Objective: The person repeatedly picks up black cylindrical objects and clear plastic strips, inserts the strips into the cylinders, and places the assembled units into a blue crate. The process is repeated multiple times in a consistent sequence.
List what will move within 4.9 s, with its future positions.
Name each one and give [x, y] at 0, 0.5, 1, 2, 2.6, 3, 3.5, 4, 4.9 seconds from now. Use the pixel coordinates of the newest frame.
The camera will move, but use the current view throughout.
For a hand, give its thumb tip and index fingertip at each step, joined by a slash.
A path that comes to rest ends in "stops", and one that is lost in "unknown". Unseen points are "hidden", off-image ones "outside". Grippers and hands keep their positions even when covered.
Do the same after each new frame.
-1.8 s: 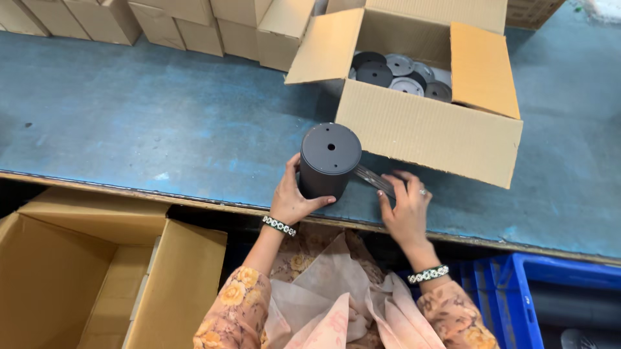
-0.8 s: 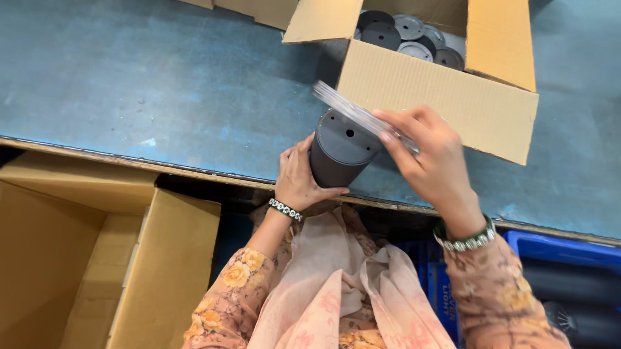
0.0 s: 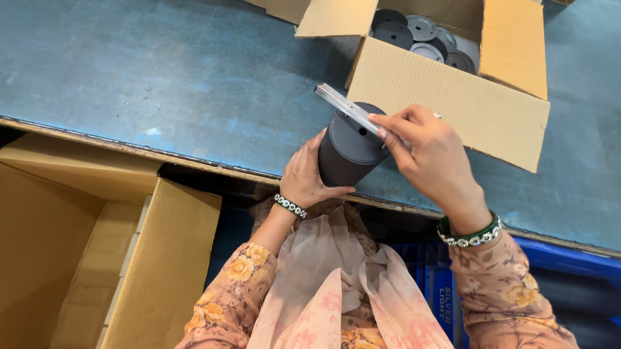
clear plastic strip with two pins: [365, 118] [362, 123] [357, 136] [361, 122] [360, 128] [362, 129] [367, 124] [365, 123] [426, 184]
right hand: [381, 134]/[373, 119] [363, 142]/[368, 113] [378, 141]/[350, 133] [360, 138]/[345, 106] [367, 133]/[365, 109] [374, 137]/[354, 125] [367, 123]/[365, 129] [365, 131]/[357, 106] [429, 189]/[427, 175]

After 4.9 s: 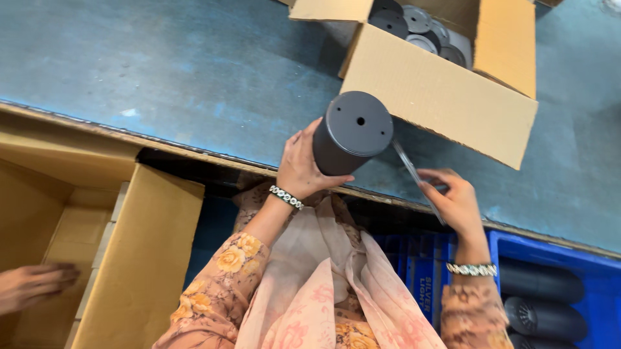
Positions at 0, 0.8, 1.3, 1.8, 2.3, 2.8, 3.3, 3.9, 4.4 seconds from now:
black cylindrical housing: [351, 136] [349, 138] [350, 139] [351, 140] [351, 142] [347, 142] [321, 150] [448, 243] outside
black round lid with holes: [360, 122] [360, 125] [361, 127] [417, 66] [431, 48] stops
clear plastic strip with two pins: [417, 179] hidden hidden [382, 160] stops
left hand: [350, 181]/[319, 118] [349, 182]/[321, 119] [348, 183]/[322, 120] [348, 184]/[320, 120] [347, 187]/[319, 124] [346, 186]/[319, 126] [342, 193]/[332, 148] [394, 214]/[415, 208] [367, 163]/[365, 154]
right hand: [420, 184]/[418, 170] [341, 160]/[366, 124] [344, 160]/[367, 129] [406, 91]/[426, 81] [426, 67]/[437, 59] [334, 151]/[349, 90] [400, 174]/[386, 149] [461, 238]/[434, 231] outside/[561, 344]

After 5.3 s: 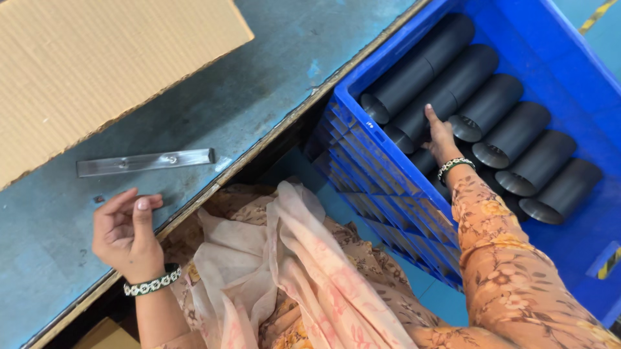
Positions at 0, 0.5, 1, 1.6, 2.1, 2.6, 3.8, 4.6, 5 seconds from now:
black cylindrical housing: [422, 118] [416, 136] stops
clear plastic strip with two pins: [146, 162] [146, 162] [146, 162] [149, 177] [167, 185] [173, 185] [190, 153] [233, 152] [220, 177]
left hand: [143, 198]/[134, 195] [144, 209]/[140, 201] [150, 213]/[149, 204] [114, 201]/[59, 192] [137, 218]/[96, 201] [144, 220]/[117, 210] [91, 223]/[88, 209] [162, 253]/[112, 234] [194, 253]/[172, 237]
right hand: [428, 104]/[433, 117] [434, 92]/[454, 95] [228, 144]/[220, 136] [222, 171]/[200, 155] [234, 156]/[221, 147] [223, 142]/[204, 140] [146, 145]/[175, 157] [227, 103]/[235, 123] [225, 127]/[232, 148]

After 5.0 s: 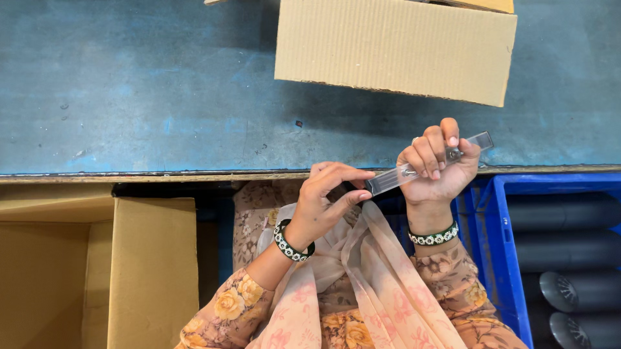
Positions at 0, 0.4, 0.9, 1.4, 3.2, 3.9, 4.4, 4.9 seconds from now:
clear plastic strip with two pins: [430, 164] [408, 180] [421, 189] [397, 182] [405, 116] stops
left hand: [368, 197]/[367, 176] [367, 233]/[375, 215] [347, 251]/[366, 249] [324, 198]/[319, 168] unknown
right hand: [466, 137]/[454, 153] [431, 136]/[429, 154] [450, 145]/[436, 181] [405, 168]/[395, 158] [398, 147]/[412, 131] [393, 148]/[409, 131] [387, 151]/[402, 135] [381, 149]/[395, 133]

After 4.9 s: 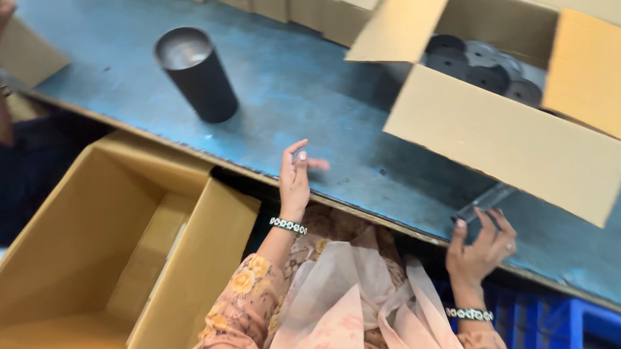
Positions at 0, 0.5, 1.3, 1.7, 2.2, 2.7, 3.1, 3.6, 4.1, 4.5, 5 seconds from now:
clear plastic strip with two pins: [485, 202] [485, 202] [485, 202] [485, 202] [485, 202] [485, 202] [485, 202] [481, 197] [486, 207] [488, 245] [489, 228]
black cylindrical housing: [198, 76] [198, 76] [193, 108] [226, 98] [223, 101] [386, 197] [389, 180] [383, 181] [391, 193] stops
left hand: [304, 153]/[308, 144] [269, 113]/[244, 98] [218, 100]/[188, 81] [229, 114]/[216, 97] [233, 122]/[224, 81] [346, 213]/[349, 149] [363, 236]/[348, 156] [377, 224]/[360, 159] [374, 232]/[365, 171] [375, 231]/[366, 168] [380, 234]/[378, 154]
right hand: [458, 219]/[474, 209] [455, 216]/[471, 206] outside/[371, 310] [368, 315]/[366, 268] [374, 292]/[373, 238] [404, 233]/[443, 177] [374, 205]/[430, 140] [451, 215]/[472, 198] [467, 208]/[508, 197] [497, 252]/[484, 235] [490, 237]/[486, 202]

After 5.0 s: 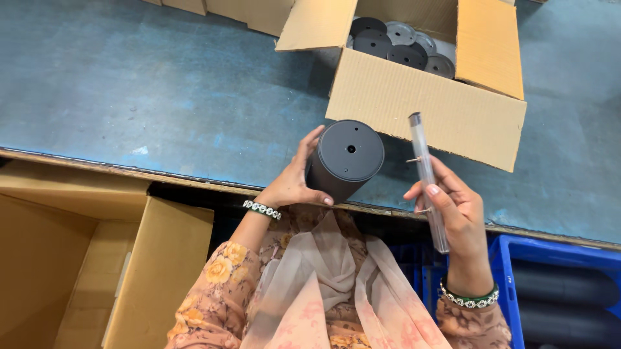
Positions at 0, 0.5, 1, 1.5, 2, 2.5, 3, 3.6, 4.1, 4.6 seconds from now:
clear plastic strip with two pins: [428, 182] [392, 178] [381, 157] [377, 159] [374, 160] [374, 168] [369, 158] [355, 164] [362, 171] [354, 164]
black cylindrical housing: [344, 162] [339, 167] [337, 162] [336, 164] [336, 165] [339, 170] [335, 168] [325, 159] stops
left hand: [337, 204]/[324, 127] [321, 193]/[330, 134] [321, 193]/[327, 132] [322, 195]/[325, 134] [322, 193]/[327, 136] [328, 195]/[334, 142] [327, 196]/[326, 138] [317, 191]/[307, 132] [323, 193]/[311, 139] [316, 192]/[302, 137]
right hand: [431, 186]/[423, 157] [394, 180]/[392, 155] [379, 166]/[383, 140] [375, 166]/[380, 141] [372, 166]/[375, 143] [374, 160]/[378, 137] [369, 177]/[367, 137] [368, 161]/[370, 137] [357, 173]/[370, 133] [362, 172]/[347, 168]

